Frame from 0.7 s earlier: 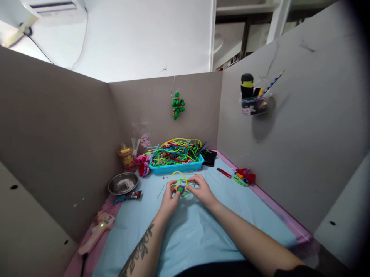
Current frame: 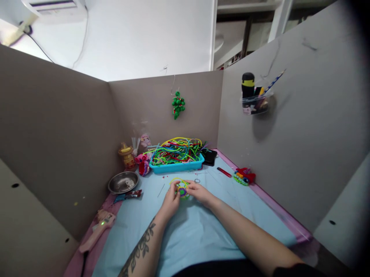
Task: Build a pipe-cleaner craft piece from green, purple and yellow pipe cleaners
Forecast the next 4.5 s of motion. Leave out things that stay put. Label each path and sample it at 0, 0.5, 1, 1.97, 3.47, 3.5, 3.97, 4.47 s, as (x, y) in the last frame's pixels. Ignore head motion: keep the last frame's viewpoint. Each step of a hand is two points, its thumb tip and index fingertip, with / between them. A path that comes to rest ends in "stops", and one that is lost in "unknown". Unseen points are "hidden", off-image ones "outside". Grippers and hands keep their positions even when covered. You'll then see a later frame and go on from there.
right hand: (184, 189)/(184, 195) (188, 182)/(189, 188) (185, 187)/(190, 191) (184, 190)/(187, 194) (192, 184)/(189, 183) (191, 184)/(189, 183) (184, 196)/(182, 187) (183, 197)/(185, 189)

